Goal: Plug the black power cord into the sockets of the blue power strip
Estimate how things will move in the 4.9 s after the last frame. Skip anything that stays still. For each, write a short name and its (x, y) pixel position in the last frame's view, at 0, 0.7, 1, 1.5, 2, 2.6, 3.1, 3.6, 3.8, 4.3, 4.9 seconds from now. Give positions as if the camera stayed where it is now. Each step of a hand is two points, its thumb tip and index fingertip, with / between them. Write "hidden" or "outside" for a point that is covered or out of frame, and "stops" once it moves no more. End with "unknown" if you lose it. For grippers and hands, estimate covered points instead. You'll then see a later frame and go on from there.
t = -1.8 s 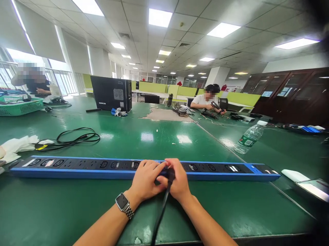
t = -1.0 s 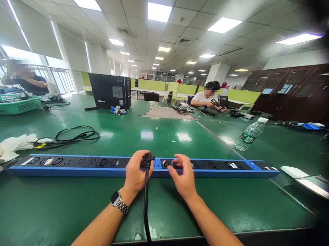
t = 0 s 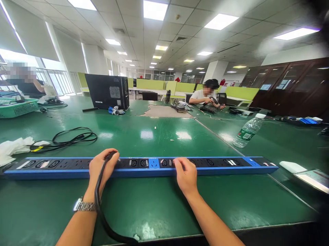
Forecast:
black power cord with plug: (97, 195) (110, 193) (110, 192) (110, 194) (110, 196) (136, 191) (154, 193) (154, 194) (154, 194) (154, 194) (180, 188)
left hand: (117, 153)/(117, 153) (127, 164)/(128, 158) (126, 163)/(125, 156) (126, 164)/(124, 157) (123, 167)/(124, 156) (146, 160)/(147, 152) (154, 165)/(156, 160) (158, 172)/(154, 158) (153, 170)/(153, 162) (152, 170)/(154, 160) (158, 173)/(155, 159)
right hand: (176, 159)/(173, 164) (175, 160)/(173, 165) (175, 160)/(173, 165) (175, 161)/(173, 166) (174, 161)/(173, 165) (174, 161)/(172, 165) (174, 161)/(172, 166) (172, 146)/(170, 154) (147, 150)/(157, 163) (155, 158)/(160, 170) (176, 143)/(172, 154)

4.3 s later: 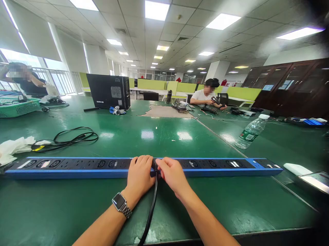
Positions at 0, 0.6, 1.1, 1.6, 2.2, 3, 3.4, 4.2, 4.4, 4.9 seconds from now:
black power cord with plug: (155, 195) (182, 189) (199, 193) (199, 192) (189, 193) (189, 195) (190, 192) (189, 193) (188, 193) (187, 187)
left hand: (152, 171)/(155, 161) (158, 174)/(156, 160) (159, 174)/(155, 160) (158, 174)/(155, 160) (158, 173)/(155, 159) (157, 173)/(154, 160) (158, 173)/(155, 160) (158, 173)/(154, 159) (158, 172)/(154, 158) (157, 170)/(154, 157)
right hand: (155, 158)/(161, 171) (177, 143)/(173, 155) (184, 153)/(188, 167) (185, 154)/(190, 169) (184, 156)/(186, 169) (184, 153)/(185, 165) (184, 153)/(185, 165) (185, 152)/(183, 164) stops

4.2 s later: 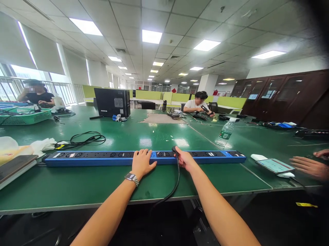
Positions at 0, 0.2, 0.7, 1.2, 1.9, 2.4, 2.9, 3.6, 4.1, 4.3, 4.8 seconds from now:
black power cord with plug: (179, 176) (178, 176) (178, 172) (178, 172) (182, 168) (176, 166) (166, 170) (134, 165) (124, 169) (123, 171) (146, 168)
left hand: (156, 161)/(153, 152) (156, 161)/(153, 151) (155, 160)/(153, 151) (156, 159)/(151, 152) (158, 161)/(150, 154) (158, 163)/(150, 155) (158, 161)/(153, 149) (143, 149)/(143, 144) (131, 154)/(131, 151) (132, 155)/(132, 152) (153, 153)/(153, 150)
right hand: (176, 146)/(174, 155) (175, 146)/(174, 154) (175, 145)/(174, 154) (177, 145)/(175, 154) (178, 143)/(176, 150) (173, 143)/(173, 151) (166, 150)/(167, 162) (167, 157)/(170, 148) (169, 158)/(170, 153) stops

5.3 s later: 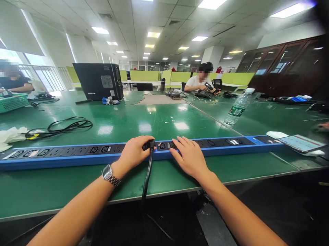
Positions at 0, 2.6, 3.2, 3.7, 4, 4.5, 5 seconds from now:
black power cord with plug: (149, 169) (148, 167) (188, 163) (198, 169) (179, 159) (141, 166) (144, 164)
left hand: (154, 148)/(155, 142) (153, 144)/(153, 139) (184, 140)/(183, 137) (184, 145)/(184, 142) (178, 129)/(175, 127) (151, 143)/(150, 140) (150, 137)/(149, 133)

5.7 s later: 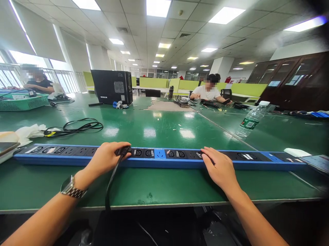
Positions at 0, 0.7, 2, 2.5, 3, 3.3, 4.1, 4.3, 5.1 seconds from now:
black power cord with plug: (112, 176) (147, 175) (212, 181) (192, 173) (136, 168) (137, 171) (138, 172) (138, 172) (126, 168)
left hand: (130, 152)/(130, 147) (162, 151)/(162, 146) (199, 155)/(197, 151) (197, 148)/(193, 144) (150, 139)/(147, 136) (150, 142)/(147, 140) (150, 144)/(148, 142) (151, 145)/(148, 142) (140, 136)/(137, 137)

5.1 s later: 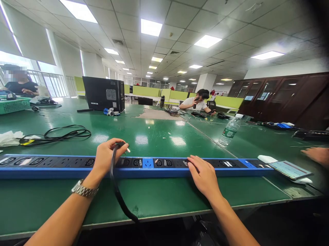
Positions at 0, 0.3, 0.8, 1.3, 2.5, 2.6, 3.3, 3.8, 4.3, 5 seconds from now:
black power cord with plug: (113, 179) (117, 182) (98, 186) (96, 186) (135, 184) (137, 185) (146, 187) (153, 179) (186, 183) (192, 188)
left hand: (130, 145)/(126, 146) (125, 151)/(121, 151) (119, 161)/(117, 158) (119, 166)/(119, 157) (151, 160)/(151, 156) (150, 162)/(150, 157) (151, 166)/(153, 158) (163, 150)/(160, 146) (180, 159)/(180, 154) (183, 160)/(184, 155)

